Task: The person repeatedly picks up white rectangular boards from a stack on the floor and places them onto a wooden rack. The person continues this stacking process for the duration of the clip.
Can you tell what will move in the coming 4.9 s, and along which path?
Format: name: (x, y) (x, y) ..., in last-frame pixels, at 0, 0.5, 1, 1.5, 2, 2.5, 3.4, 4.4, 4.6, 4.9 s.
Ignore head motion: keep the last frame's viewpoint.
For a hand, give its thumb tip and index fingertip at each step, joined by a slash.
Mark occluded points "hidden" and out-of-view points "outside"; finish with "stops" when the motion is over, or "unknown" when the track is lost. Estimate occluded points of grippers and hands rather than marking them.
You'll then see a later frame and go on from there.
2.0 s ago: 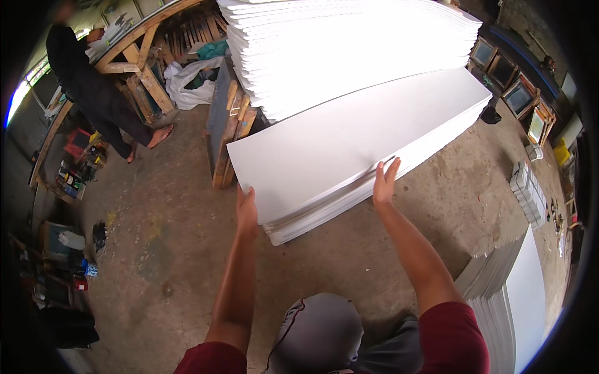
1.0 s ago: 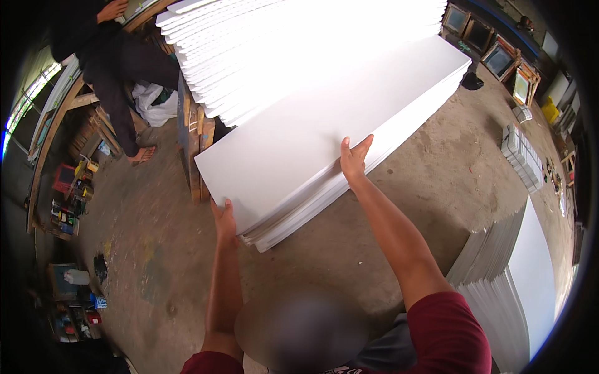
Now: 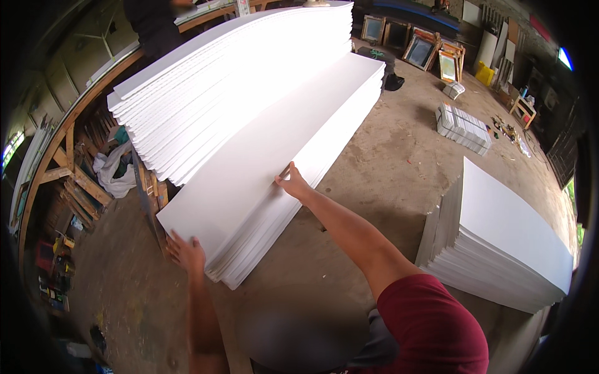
bunch of long white boards: (262, 154) (295, 129) (334, 82) (350, 64) (482, 95) stops
bunch of long white boards: (518, 227) (518, 227) (518, 227) (518, 227) (518, 227) (523, 233) (524, 235) (521, 223) (512, 210) (504, 207)
left hand: (191, 237)/(173, 232) (260, 208)/(239, 189) (272, 196)/(256, 172) (270, 202)/(254, 174) (331, 187)/(315, 162) (452, 249)/(464, 216) (447, 248)/(458, 222) (447, 172)/(460, 165) (442, 183)/(457, 171) (453, 197)/(464, 190)
right hand: (272, 177)/(292, 163) (280, 167)/(293, 163) (329, 121)/(340, 124) (328, 120)/(338, 121) (351, 138)/(366, 125) (472, 240)/(481, 219) (478, 260)/(487, 237) (511, 252)/(517, 237) (501, 240)/(509, 223) (488, 235)/(495, 217)

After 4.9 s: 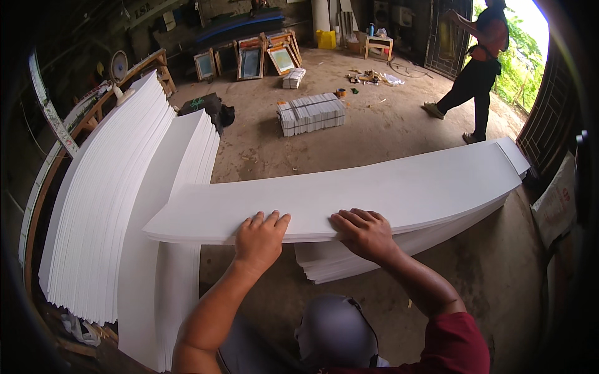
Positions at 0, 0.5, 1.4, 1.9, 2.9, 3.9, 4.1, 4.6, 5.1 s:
bunch of long white boards: (351, 194) (347, 198) (296, 198) (194, 228) (131, 268) (131, 279) (126, 278) (125, 290) (124, 291)
left hand: (274, 233)/(284, 216) (239, 243)/(254, 221) (188, 267)/(204, 243) (158, 320)/(155, 295) (172, 337)/(158, 321) (166, 299)/(155, 288) (171, 311)/(156, 301) (170, 304)/(153, 296) (168, 308)/(150, 300)
right hand: (345, 235)/(340, 216) (403, 223)/(396, 205) (395, 207)/(387, 189) (316, 177)/(300, 165) (180, 269)/(162, 266) (173, 264)/(160, 261) (173, 260)/(160, 257) (161, 268)/(165, 246) (162, 278)/(164, 247)

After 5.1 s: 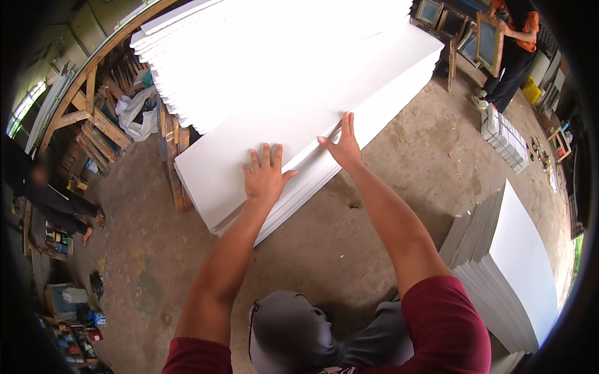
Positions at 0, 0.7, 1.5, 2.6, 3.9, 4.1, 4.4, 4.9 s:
bunch of long white boards: (301, 112) (300, 109) (388, 65) stops
bunch of long white boards: (527, 257) (527, 257) (527, 257) (523, 276) (494, 228) (481, 219) (475, 198) (456, 157)
left hand: (293, 171)/(278, 146) (292, 165)/(275, 145) (400, 169)/(404, 136) (472, 264)/(491, 241) (452, 184)/(475, 180) (430, 176)/(459, 170) (396, 168)/(427, 160) (275, 198)/(293, 176)
right hand: (318, 138)/(347, 114) (315, 139)/(349, 118) (398, 154)/(413, 122) (485, 272)/(499, 251) (511, 302)/(520, 285) (511, 310)/(519, 289) (524, 285)/(531, 264) (521, 196)/(526, 181)

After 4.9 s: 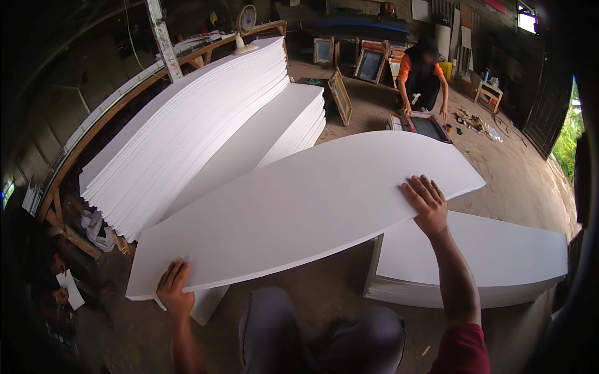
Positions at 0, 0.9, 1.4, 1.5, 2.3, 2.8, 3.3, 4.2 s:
bunch of long white boards: (309, 208) (214, 207) (203, 207) (199, 198) (199, 201) (204, 198) (205, 189) (241, 147)
left hand: (184, 280)/(186, 265) (191, 309)/(180, 293) (204, 264)/(196, 249) (212, 258)/(202, 242) (210, 247)/(198, 234) (206, 248)/(195, 235) (201, 256)/(193, 237) (362, 312)/(351, 296)
right hand: (409, 200)/(404, 185) (250, 223)/(236, 210) (230, 227)/(231, 210) (226, 231)/(232, 211) (223, 216)/(238, 195) (221, 216)/(237, 195) (220, 228)/(231, 199) (414, 305)/(423, 267)

